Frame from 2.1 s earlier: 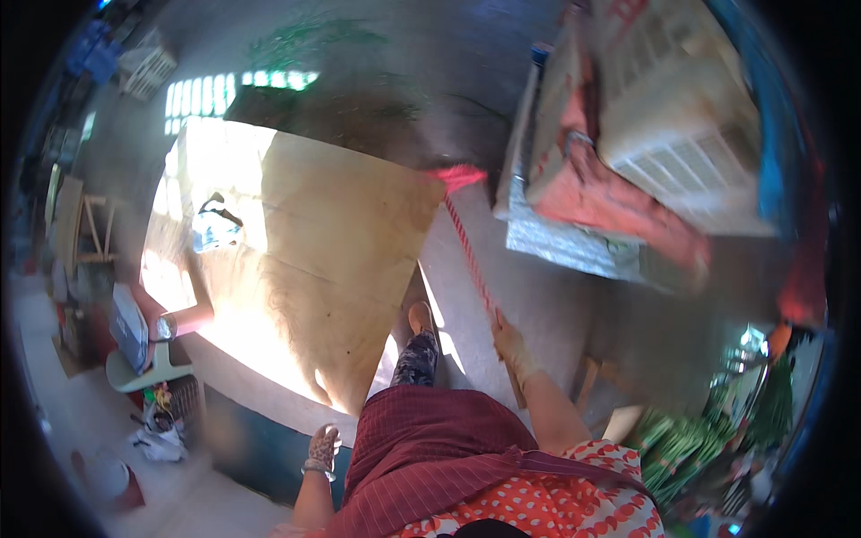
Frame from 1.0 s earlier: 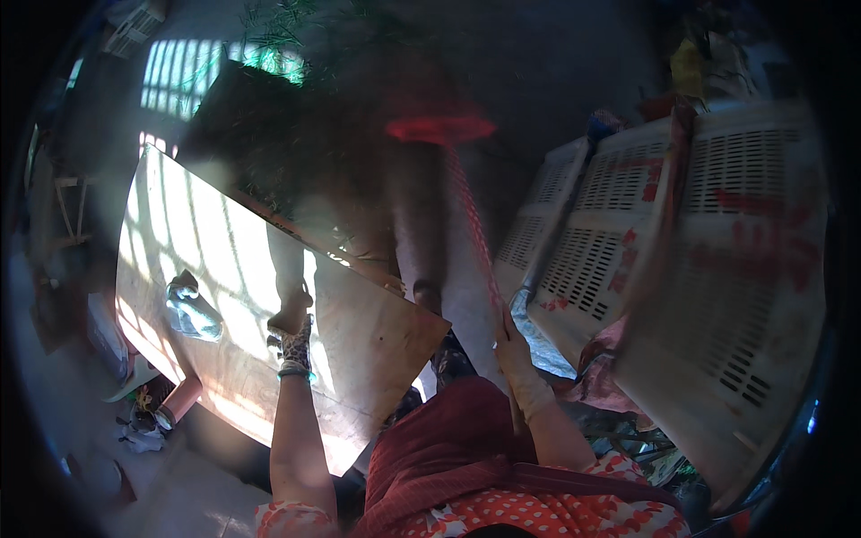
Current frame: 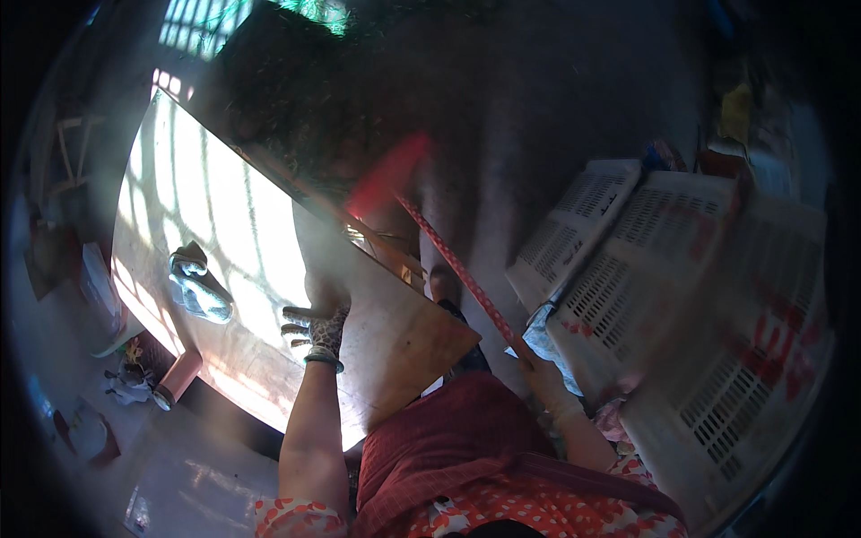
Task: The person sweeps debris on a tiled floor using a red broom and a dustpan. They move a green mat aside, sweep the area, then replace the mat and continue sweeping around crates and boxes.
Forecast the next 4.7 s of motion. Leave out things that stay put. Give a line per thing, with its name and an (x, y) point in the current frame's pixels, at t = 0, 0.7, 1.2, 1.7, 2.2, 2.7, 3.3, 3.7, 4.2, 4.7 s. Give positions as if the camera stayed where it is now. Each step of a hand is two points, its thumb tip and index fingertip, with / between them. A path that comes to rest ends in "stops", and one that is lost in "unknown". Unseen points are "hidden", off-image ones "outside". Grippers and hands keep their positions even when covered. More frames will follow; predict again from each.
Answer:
red broom: (424, 225) (414, 170) (485, 156) (502, 162) stops
plywood-top wooden table: (262, 282) (262, 282) (262, 282) (262, 282) (262, 282) (262, 282) (262, 282) (262, 282) (262, 282) (238, 262)
left hand: (338, 304)/(315, 297) (344, 305)/(294, 313) (359, 289)/(298, 303) (351, 289)/(295, 295) (339, 404)/(332, 393) (343, 478)/(344, 475) (318, 500)/(321, 498) (233, 460)/(239, 460) (183, 359)/(200, 354) (206, 355)/(217, 357)
right hand: (518, 358)/(518, 334) (479, 278)/(480, 254) (627, 243)/(633, 238) (647, 242)/(647, 229) (496, 323)/(497, 304) (419, 420)/(418, 405) (368, 413)/(370, 396) (325, 430)/(326, 414) (318, 273)/(338, 252) (348, 172)/(360, 154)

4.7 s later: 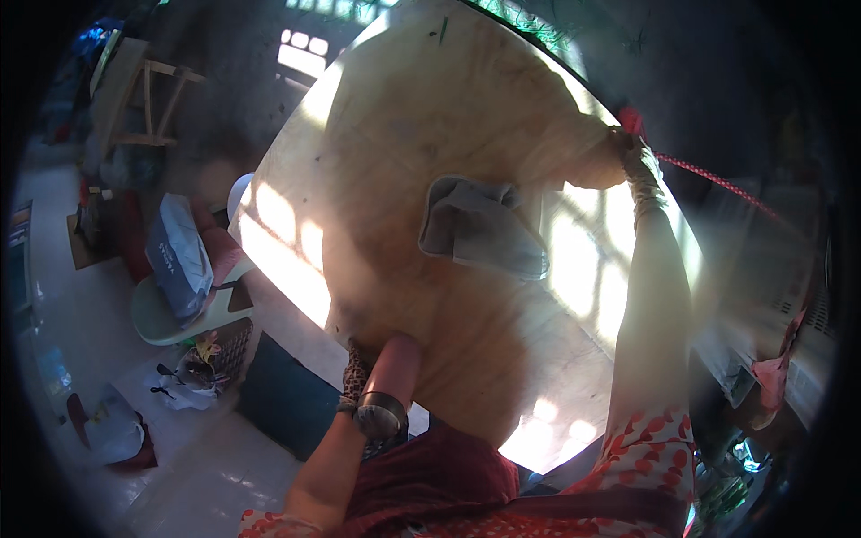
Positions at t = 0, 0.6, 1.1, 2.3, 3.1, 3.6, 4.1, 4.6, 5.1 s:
plywood-top wooden table: (457, 229) (453, 240) (416, 301) (406, 339) (433, 368) stops
left hand: (379, 353)/(392, 356) (431, 396)/(434, 389) (384, 434)/(382, 428) (349, 438)/(353, 437) (304, 455)/(307, 451) (342, 466)/(343, 457) (467, 487)/(463, 471) (441, 481)/(430, 469) (517, 451)/(504, 436)
right hand: (622, 145)/(624, 133) (605, 148)/(612, 150) (563, 213)/(578, 208) (498, 285)/(531, 258) (491, 518)/(491, 518) outside/(506, 533) outside/(554, 534) (626, 509)/(632, 500) (730, 382)/(733, 368)

